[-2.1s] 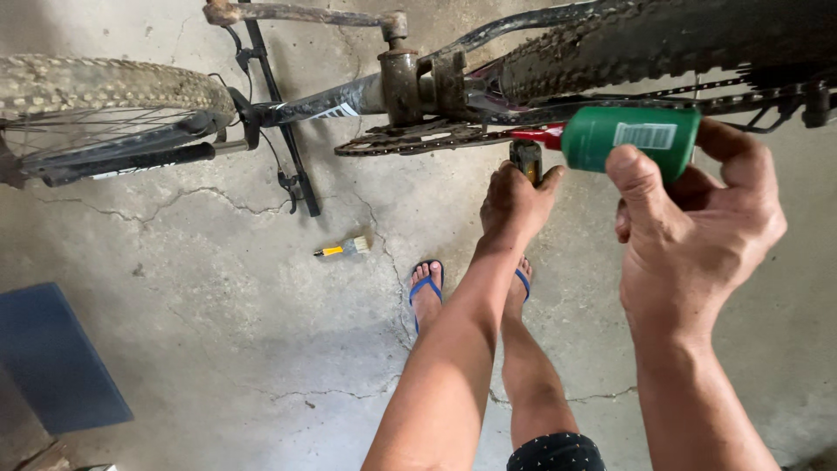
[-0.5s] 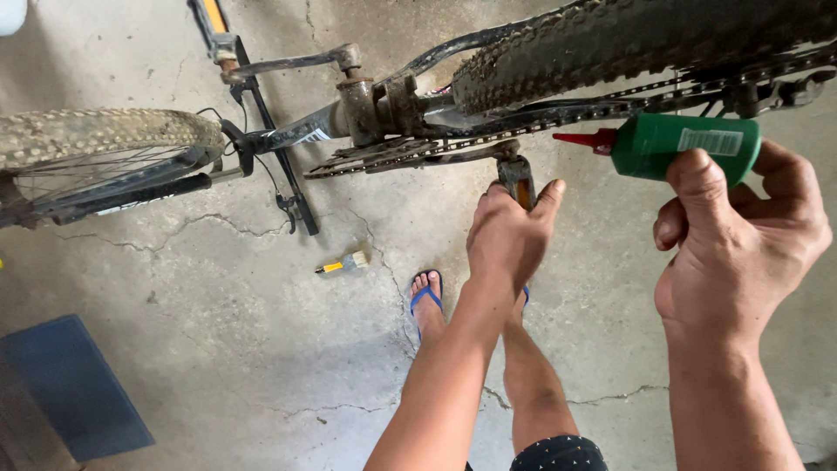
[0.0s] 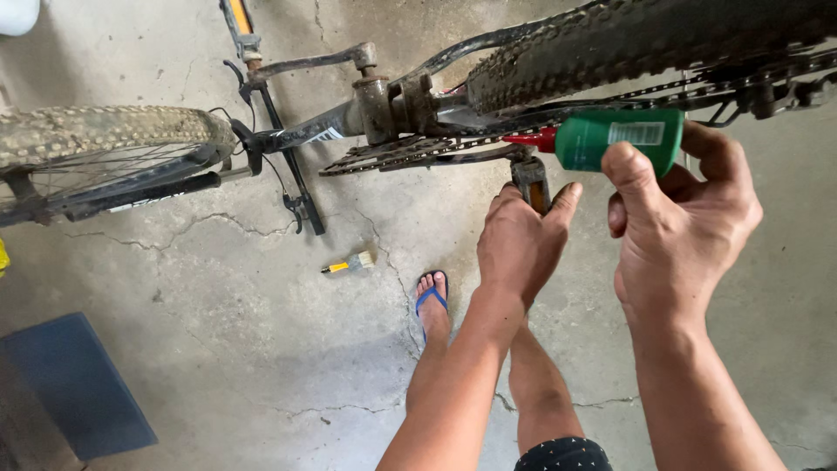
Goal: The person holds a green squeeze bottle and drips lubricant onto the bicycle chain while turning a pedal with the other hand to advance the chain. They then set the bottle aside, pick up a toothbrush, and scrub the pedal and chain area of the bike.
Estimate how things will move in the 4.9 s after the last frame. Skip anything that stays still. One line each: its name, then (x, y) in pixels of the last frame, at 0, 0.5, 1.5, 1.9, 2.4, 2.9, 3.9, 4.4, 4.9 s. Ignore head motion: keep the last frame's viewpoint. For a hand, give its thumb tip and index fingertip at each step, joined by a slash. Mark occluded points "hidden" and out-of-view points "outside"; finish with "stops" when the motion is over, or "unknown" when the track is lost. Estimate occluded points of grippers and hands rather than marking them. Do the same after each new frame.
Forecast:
green squeeze bottle with red nozzle: (612, 141) (650, 137) (704, 151) (668, 145) (655, 139) (689, 132) (652, 133) (649, 138) (627, 137)
black bicycle pedal with orange reflector: (532, 187) (540, 186) (514, 206) (482, 224) (487, 224) (475, 228) (404, 248) (338, 257) (323, 253)
left hand: (577, 190)/(529, 206) (587, 189)/(535, 203) (566, 204)/(524, 229) (539, 218)/(506, 249) (546, 223)/(515, 265) (535, 222)/(504, 257) (450, 246)/(425, 299) (379, 250)/(365, 302) (364, 241)/(352, 290)
right hand: (620, 148)/(654, 137) (648, 142)/(693, 129) (717, 155)/(746, 150) (668, 144)/(717, 134) (649, 143)/(705, 128) (679, 139)/(747, 126) (637, 141)/(710, 119) (635, 141)/(699, 121) (614, 140)/(674, 121)

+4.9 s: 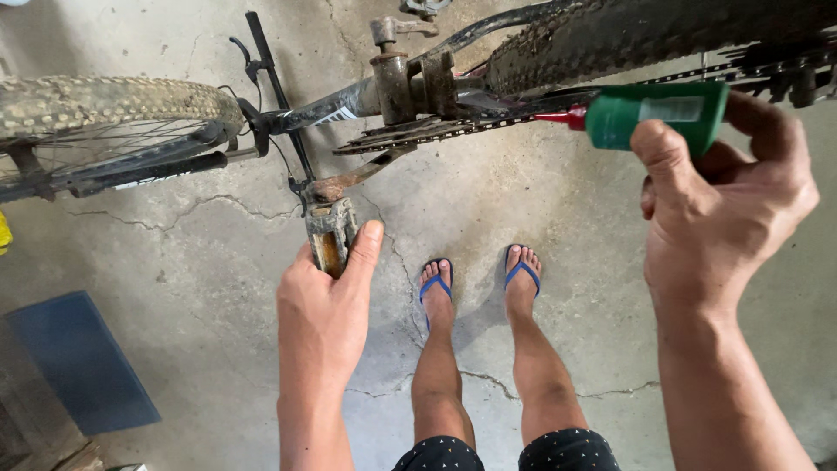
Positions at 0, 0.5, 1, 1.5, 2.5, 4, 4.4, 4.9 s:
green squeeze bottle with red nozzle: (650, 118) (650, 115) (645, 112) (649, 113) (680, 115) (671, 118) (686, 116) (706, 115)
black bicycle pedal with orange reflector: (331, 237) (291, 233) (280, 230) (271, 222) (287, 202) (329, 188) (355, 177) (381, 171)
left hand: (374, 224)/(360, 275) (326, 222)/(312, 260) (318, 217)/(305, 257) (298, 218)/(288, 241) (309, 202)/(296, 219) (345, 192)/(319, 201) (368, 186)/(337, 192) (393, 181)/(360, 189)
right hand: (638, 120)/(698, 102) (638, 114)/(702, 99) (636, 115)/(698, 97) (631, 123)/(703, 102) (661, 132)/(734, 111) (657, 134)/(728, 110) (668, 136)/(743, 108) (683, 141)/(764, 106)

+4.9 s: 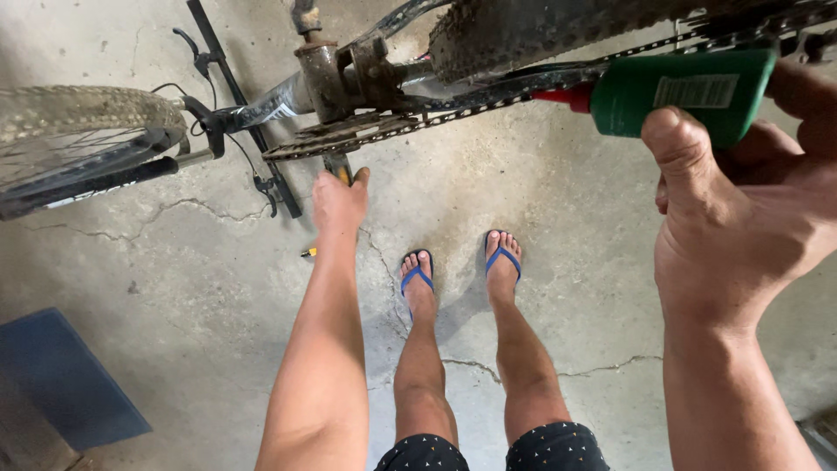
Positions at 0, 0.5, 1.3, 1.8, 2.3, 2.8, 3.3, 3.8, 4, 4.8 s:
green squeeze bottle with red nozzle: (674, 96) (725, 95) (746, 100) (807, 80) outside (724, 178) (529, 71) outside outside outside
black bicycle pedal with orange reflector: (337, 169) (383, 159) (437, 146) (454, 142) (485, 141) (469, 125) (411, 68) stops
left hand: (367, 170)/(334, 180) (409, 162)/(381, 173) (460, 154)/(424, 162) (473, 151)/(438, 158) (494, 151)/(459, 172) (471, 160)/(412, 157) (423, 242)/(394, 231) (367, 187)/(342, 172) (301, 117)/(282, 110) (248, 25)/(229, 23)
right hand: (647, 127)/(738, 82) (698, 122)/(763, 91) (706, 128)/(738, 117) (738, 112)/(784, 100) (777, 114)/(808, 116) (729, 215)/(698, 239) (571, 160)/(552, 118) (423, 66)/(432, 23) (340, 18)/outside outside

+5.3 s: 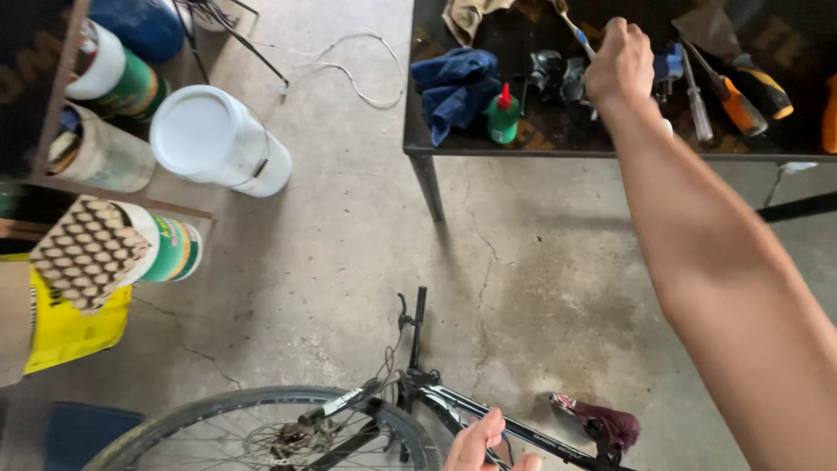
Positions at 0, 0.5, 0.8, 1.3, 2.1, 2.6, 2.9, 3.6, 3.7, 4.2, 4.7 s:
white and blue toothbrush: (581, 37) (680, 174) (803, 345) outside outside outside outside outside outside outside outside
left hand: (528, 450)/(492, 413) outside/(504, 439) outside outside outside outside outside outside (416, 463)/(389, 458) (527, 440)/(502, 429) outside
right hand: (602, 58)/(605, 39) (639, 61)/(636, 67) (756, 367)/(748, 350) outside outside outside outside outside outside outside outside

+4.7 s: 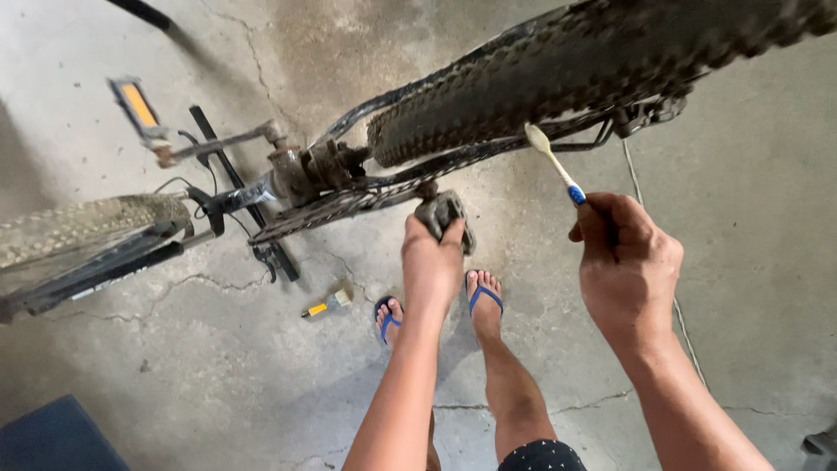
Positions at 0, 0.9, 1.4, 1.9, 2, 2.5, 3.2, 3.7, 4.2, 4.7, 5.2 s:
white and blue toothbrush: (570, 186) (557, 191) (446, 216) (424, 220) (447, 213) (511, 199) (431, 223) (408, 230) (471, 211) (489, 212) (412, 232)
black bicycle pedal with orange reflector: (446, 220) (218, 304) (367, 212) (458, 185) (460, 189) (420, 261) (211, 315) (322, 223) (435, 198) (315, 324) (253, 274)
left hand: (457, 223)/(433, 220) (233, 307)/(219, 311) (384, 219)/(369, 212) (473, 193)/(458, 187) (483, 201)/(463, 192) (451, 265)/(443, 244) (227, 310)/(226, 303) (336, 230)/(323, 227) (444, 203)/(428, 202) (337, 312)/(337, 291) (259, 273)/(245, 266)
right hand: (588, 208)/(582, 206) (571, 214)/(566, 211) (463, 240)/(463, 235) (440, 238)/(445, 236) (462, 230)/(466, 229) (520, 218)/(522, 222) (444, 244)/(448, 242) (422, 249)/(424, 249) (485, 230)/(485, 233) (501, 234)/(498, 236) (427, 246)/(429, 248)

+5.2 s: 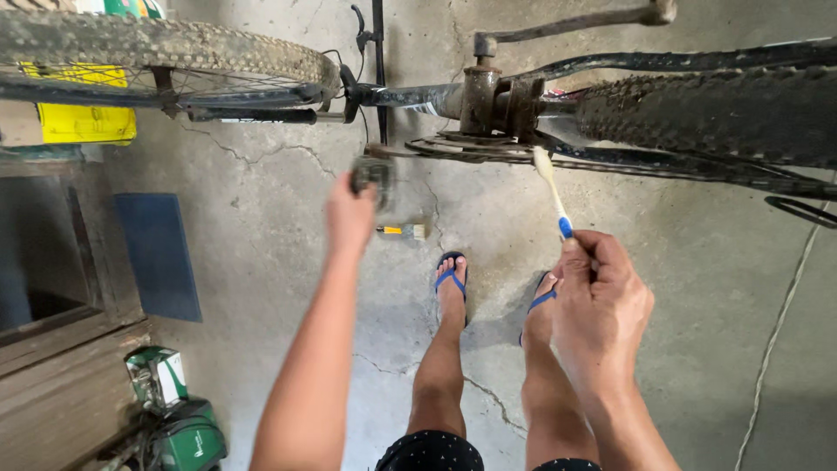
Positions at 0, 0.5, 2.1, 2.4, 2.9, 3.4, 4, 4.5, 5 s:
white and blue toothbrush: (562, 218) (593, 216) (566, 211) (693, 238) (666, 236) (680, 228) (632, 234) (654, 229) (654, 241)
black bicycle pedal with orange reflector: (373, 182) (534, 187) (510, 182) (616, 230) (334, 213) (537, 183) (345, 223) (586, 193) (360, 234)
left hand: (373, 184)/(363, 172) (533, 195)/(519, 186) (513, 187)/(496, 178) (609, 243)/(587, 223) (328, 222)/(323, 208) (542, 191)/(535, 186) (338, 230)/(343, 209) (585, 207)/(578, 197) (352, 231)/(356, 224)
right hand: (573, 240)/(570, 243) (605, 239)/(601, 242) (577, 236)/(576, 239) (698, 268)/(681, 270) (680, 264)/(665, 268) (692, 258)/(679, 263) (646, 260)/(638, 263) (662, 253)/(653, 256) (657, 263)/(650, 264)

